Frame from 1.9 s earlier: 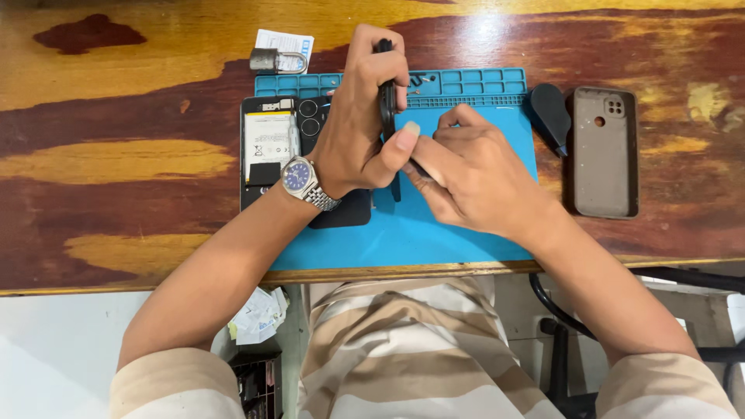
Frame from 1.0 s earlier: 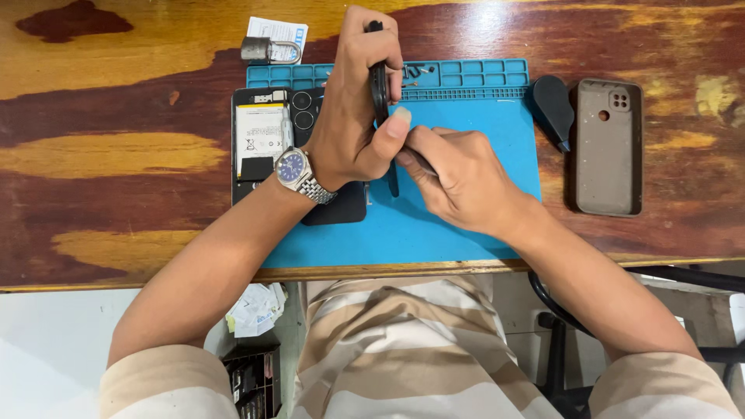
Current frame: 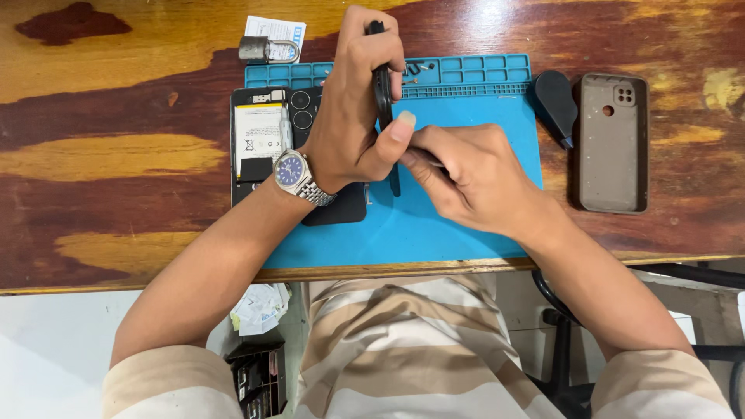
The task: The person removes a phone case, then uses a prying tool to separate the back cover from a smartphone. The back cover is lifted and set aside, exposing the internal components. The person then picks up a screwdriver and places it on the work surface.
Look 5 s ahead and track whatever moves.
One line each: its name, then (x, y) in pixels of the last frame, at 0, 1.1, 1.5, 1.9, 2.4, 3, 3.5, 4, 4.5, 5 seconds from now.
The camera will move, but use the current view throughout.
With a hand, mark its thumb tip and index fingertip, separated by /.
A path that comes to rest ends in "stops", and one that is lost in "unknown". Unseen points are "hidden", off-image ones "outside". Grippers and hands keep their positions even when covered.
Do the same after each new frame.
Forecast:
black smartphone: (384, 102) (374, 106) (374, 100) (374, 99) (374, 100) (365, 94) (363, 92) (370, 92) (365, 89) (365, 89)
thin black pry card: (428, 158) (414, 151) (414, 150) (414, 154) (412, 150) (408, 155) (409, 159) (412, 160) (424, 161) (413, 172)
left hand: (414, 118)/(397, 57) (361, 56)/(371, 23) (354, 39)/(367, 16) (349, 35)/(364, 13) (350, 29)/(366, 17) (327, 17)/(357, 22) (323, 16)/(354, 22) (332, 17)/(359, 29) (332, 12)/(353, 6) (330, 9)/(354, 2)
right hand: (401, 158)/(407, 152) (390, 144)/(396, 148) (389, 142)/(401, 153) (391, 144)/(405, 156) (394, 144)/(404, 154) (391, 147)/(400, 156) (394, 154)/(405, 162) (398, 162)/(404, 169) (399, 160)/(403, 180) (395, 172)/(406, 178)

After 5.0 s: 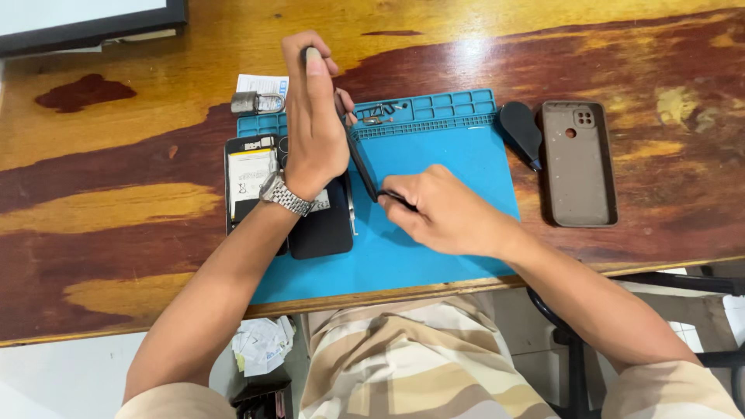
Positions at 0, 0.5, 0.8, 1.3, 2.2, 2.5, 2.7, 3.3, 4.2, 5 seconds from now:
black smartphone: (348, 128) (335, 122) (345, 124) (348, 125) (281, 148) (331, 92) (343, 92) (352, 100) (414, 134) (339, 102)
thin black pry card: (399, 200) (385, 202) (389, 203) (380, 195) (413, 155) (441, 116) (436, 113) (427, 129) (440, 125) (403, 141)
left hand: (311, 63)/(333, 54) (304, 60)/(311, 44) (316, 61)/(335, 65) (320, 58)/(345, 57) (245, 226)/(248, 68) (261, 111)/(354, 57) (279, 99)/(330, 49) (303, 91)/(249, 57) (437, 183)/(407, 77) (291, 56)/(329, 65)
right hand: (382, 202)/(393, 207) (371, 207)/(383, 200) (380, 208)/(384, 196) (388, 204)/(384, 188) (405, 156)/(387, 180) (415, 119)/(405, 152) (418, 117)/(414, 155) (407, 136)/(417, 177) (410, 138)/(417, 169) (424, 145)/(454, 158)

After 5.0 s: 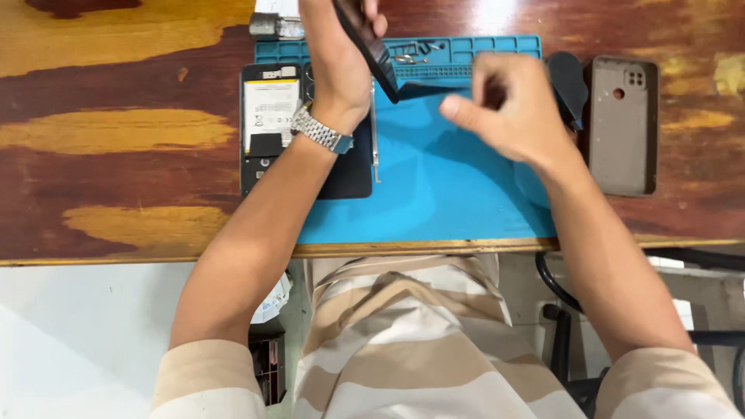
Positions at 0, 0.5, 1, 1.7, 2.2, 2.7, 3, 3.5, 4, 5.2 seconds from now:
black smartphone: (365, 41) (382, 43) (397, 62) (415, 67) (411, 62) (376, 53) (383, 58) (383, 63) (384, 63) (414, 68)
thin black pry card: (431, 91) (437, 113) (413, 126) (429, 127) (429, 127) (476, 109) (446, 114) (449, 109) (446, 116) (466, 102)
left hand: outside outside/(379, 9) outside/(387, 28) (414, 1)/(416, 37) outside/(432, 19) outside/(383, 20) outside/(391, 29) outside/(389, 30) (345, 2)/(380, 32) (381, 3)/(413, 20)
right hand: (455, 95)/(482, 116) (417, 131)/(423, 128) (409, 129)/(415, 134) (411, 129)/(417, 142) (409, 127)/(421, 148) (444, 109)/(447, 128) (418, 114)/(424, 121) (421, 106)/(425, 118) (417, 110)/(424, 107) (432, 91)/(436, 105)

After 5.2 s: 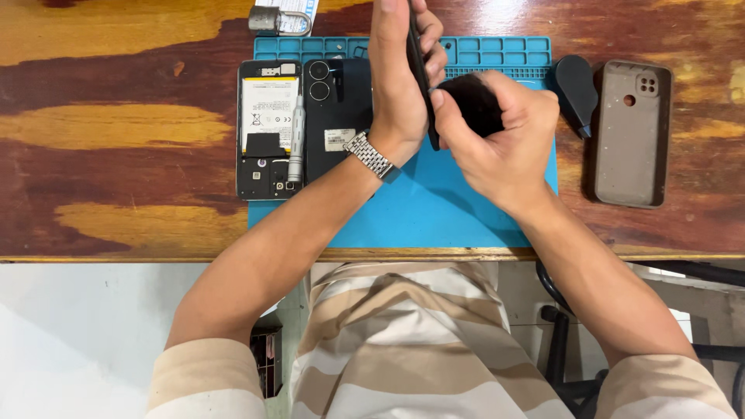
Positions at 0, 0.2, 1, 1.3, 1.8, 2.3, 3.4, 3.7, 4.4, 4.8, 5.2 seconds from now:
black smartphone: (419, 68) (423, 68) (434, 72) (430, 73) (455, 74) (475, 60) (469, 53) (469, 52) (473, 35) (438, 52) (462, 48)
thin black pry card: (471, 105) (473, 105) (480, 100) (478, 104) (502, 89) (530, 66) (485, 88) (484, 85) (505, 73) (479, 100) (493, 128)
left hand: outside/(419, 17) outside/(425, 16) outside/(449, 23) outside/(444, 22) (460, 22)/(471, 26) (462, 22)/outside (464, 32)/outside (459, 18)/outside (494, 16)/(481, 27) outside/(465, 14) (476, 29)/(491, 5)
right hand: (437, 92)/(440, 107) (440, 93)/(444, 104) (449, 87)/(457, 113) (446, 90)/(452, 111) (467, 78)/(474, 99) (491, 43)/(497, 85) (461, 65)/(482, 91) (462, 64)/(479, 92) (497, 32)/(503, 71) (483, 92)/(498, 96) (489, 48)/outside

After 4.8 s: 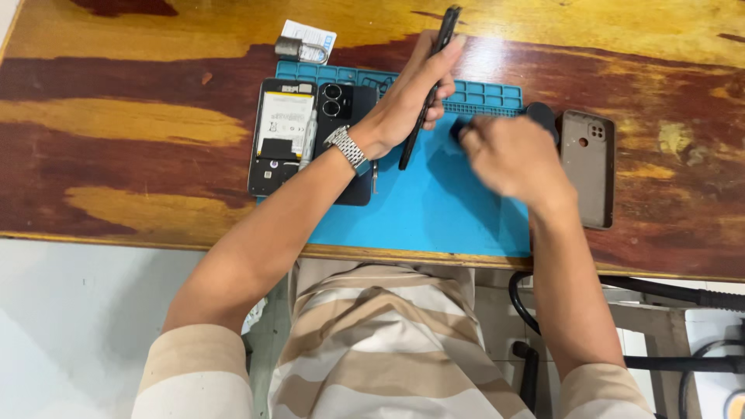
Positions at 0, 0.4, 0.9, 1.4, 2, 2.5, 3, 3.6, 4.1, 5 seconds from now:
black smartphone: (430, 91) (451, 87) (462, 96) (443, 103) (403, 148) (403, 173) (398, 173) (418, 172) (429, 177) (419, 180)
thin black pry card: (462, 132) (478, 137) (478, 137) (478, 137) (478, 137) (478, 137) (478, 137) (478, 137) hidden hidden
left hand: (453, 51)/(452, 64) (462, 74)/(473, 59) (463, 90)/(480, 74) (432, 86)/(463, 62) (366, 116)/(408, 110) (366, 178)/(401, 165) (339, 163)/(388, 157) (442, 195)/(413, 135) (444, 196)/(421, 138) (406, 202)/(404, 147)
right hand: (464, 129)/(476, 134) (473, 87)/(486, 36) (469, 89)/(500, 61) (444, 87)/(453, 60) (389, 198)/(375, 184) (391, 239)/(385, 239) (399, 216)/(427, 161) (431, 148)/(425, 92) (439, 125)/(418, 108) (429, 105)/(420, 108)

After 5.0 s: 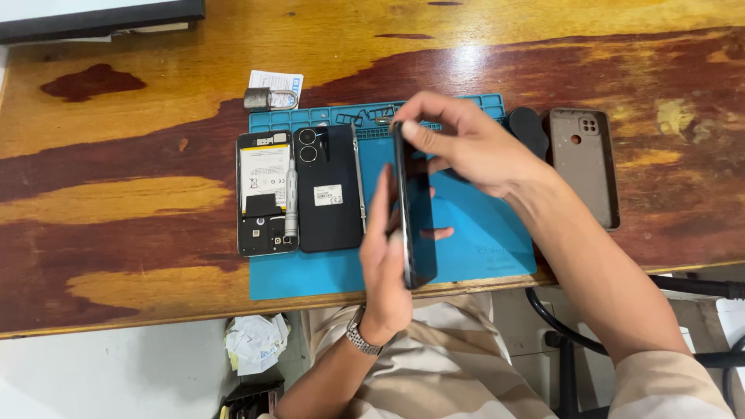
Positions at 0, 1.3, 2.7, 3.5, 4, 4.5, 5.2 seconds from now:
black smartphone: (413, 204) (334, 237) (334, 255) (353, 222) (342, 242) (357, 265) (329, 262)
thin black pry card: hidden (393, 190) (384, 221) (408, 178) (404, 190) (419, 196) (412, 200)
left hand: (402, 232)/(393, 172) (321, 228)/(315, 203) (353, 255)/(343, 217) (369, 215)/(356, 182) (359, 266)/(342, 205) (377, 285)/(344, 233) (315, 286)/(311, 237)
right hand: (411, 125)/(403, 128) (389, 204)/(383, 189) (396, 234)/(372, 212) (431, 188)/(411, 173) (415, 196)/(400, 182) (404, 207)/(404, 205) (391, 214)/(405, 216)

